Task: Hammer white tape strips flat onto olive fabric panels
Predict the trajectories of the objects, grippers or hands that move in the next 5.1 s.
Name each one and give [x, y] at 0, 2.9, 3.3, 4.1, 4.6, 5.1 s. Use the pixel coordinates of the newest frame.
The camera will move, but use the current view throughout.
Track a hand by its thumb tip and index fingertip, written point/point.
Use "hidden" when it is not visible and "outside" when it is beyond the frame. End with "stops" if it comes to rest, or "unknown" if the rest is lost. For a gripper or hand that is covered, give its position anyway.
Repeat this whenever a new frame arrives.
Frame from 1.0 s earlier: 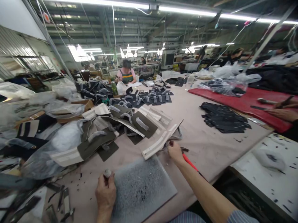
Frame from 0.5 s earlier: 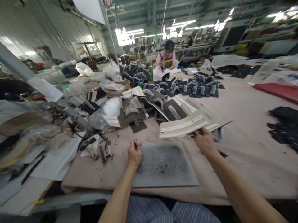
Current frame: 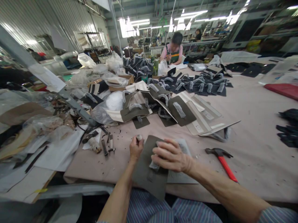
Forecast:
red and black claw hammer: [225, 165] hidden [204, 155] [221, 169] stops
small cylindrical metal punch: hidden [157, 143] [157, 144] [135, 131] [155, 136] [156, 139]
olive fabric panel with wrapped handle: [153, 167] [163, 168] [163, 168] [163, 158] [167, 169] [167, 168]

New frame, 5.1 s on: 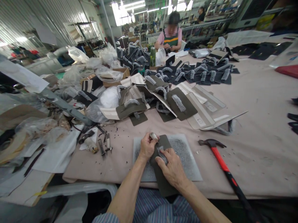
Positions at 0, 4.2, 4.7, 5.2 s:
small cylindrical metal punch: [153, 136] [141, 144] stops
left hand: [158, 138]/[157, 137] [144, 144]/[144, 142] stops

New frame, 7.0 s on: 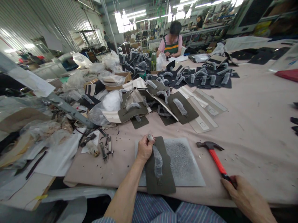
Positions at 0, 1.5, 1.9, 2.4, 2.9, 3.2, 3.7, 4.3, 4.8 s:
red and black claw hammer: hidden [209, 158] [216, 168] [216, 168] [216, 168] [216, 168] [216, 164] [183, 152] [184, 155]
small cylindrical metal punch: [150, 138] [153, 140] [148, 138] [127, 131] [149, 138] [148, 138] [153, 140] [155, 140] [155, 143]
olive fabric panel with wrapped handle: [159, 166] [159, 166] [159, 166] [163, 161] [161, 169] stops
left hand: [153, 141]/[154, 138] [154, 143]/[156, 140] [153, 140]/[151, 138] [135, 132]/[131, 129] [154, 138]/[152, 136] [153, 139]/[151, 137] [157, 142]/[156, 140] [157, 144]/[158, 143] [158, 145]/[159, 142]

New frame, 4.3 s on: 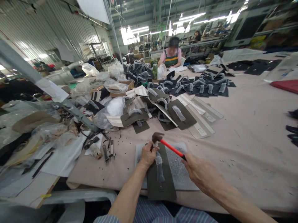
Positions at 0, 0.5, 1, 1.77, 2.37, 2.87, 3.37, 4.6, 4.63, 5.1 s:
red and black claw hammer: [179, 154] [181, 157] [213, 165] [217, 173] stops
small cylindrical metal punch: [155, 144] [155, 147] [155, 145] [137, 145] [140, 148] [141, 146] hidden [140, 141] [142, 141] [150, 141]
left hand: [157, 148]/[158, 146] [157, 149]/[158, 146] [157, 148]/[157, 146] [143, 145]/[142, 146] [145, 148]/[144, 148] [144, 147]/[144, 147] [142, 147]/[144, 148] [146, 141]/[143, 140] [147, 141]/[145, 139] [156, 142]/[154, 141]
right hand: [184, 160]/[189, 164] [185, 163]/[189, 169] [212, 171]/[214, 172] [171, 161]/[169, 154] unknown

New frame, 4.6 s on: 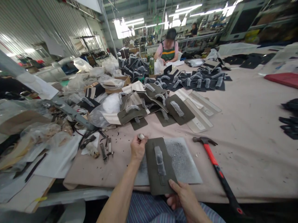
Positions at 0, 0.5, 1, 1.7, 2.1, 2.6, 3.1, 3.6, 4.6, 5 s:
red and black claw hammer: [216, 166] [216, 166] [215, 162] [183, 147] [201, 131] [213, 158] [218, 163] [218, 163] [215, 159] [210, 155]
small cylindrical metal punch: [141, 138] [149, 138] [151, 139] [155, 141] [155, 142] [155, 143] [146, 136] [135, 134] [151, 140] [155, 143]
left hand: [146, 137]/[143, 136] [155, 138]/[153, 137] [156, 140]/[155, 139] [157, 144]/[158, 142] [157, 144]/[159, 142] [158, 145]/[158, 143] [152, 137]/[149, 138] [142, 135]/[139, 134] [156, 142]/[155, 141] [158, 146]/[159, 144]

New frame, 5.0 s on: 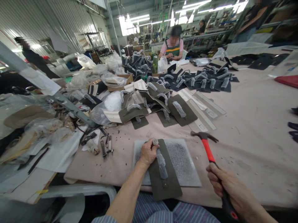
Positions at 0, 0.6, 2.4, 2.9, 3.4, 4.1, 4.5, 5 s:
red and black claw hammer: [211, 159] hidden [222, 173] [222, 173] [222, 173] [222, 173] [222, 173] [218, 168]
small cylindrical metal punch: [155, 142] [155, 142] hidden hidden [140, 145] [142, 139] [149, 140] [152, 140]
olive fabric panel with wrapped handle: [133, 112] [133, 112] [133, 112] [133, 112] [155, 118] [159, 167] [161, 169] [164, 169]

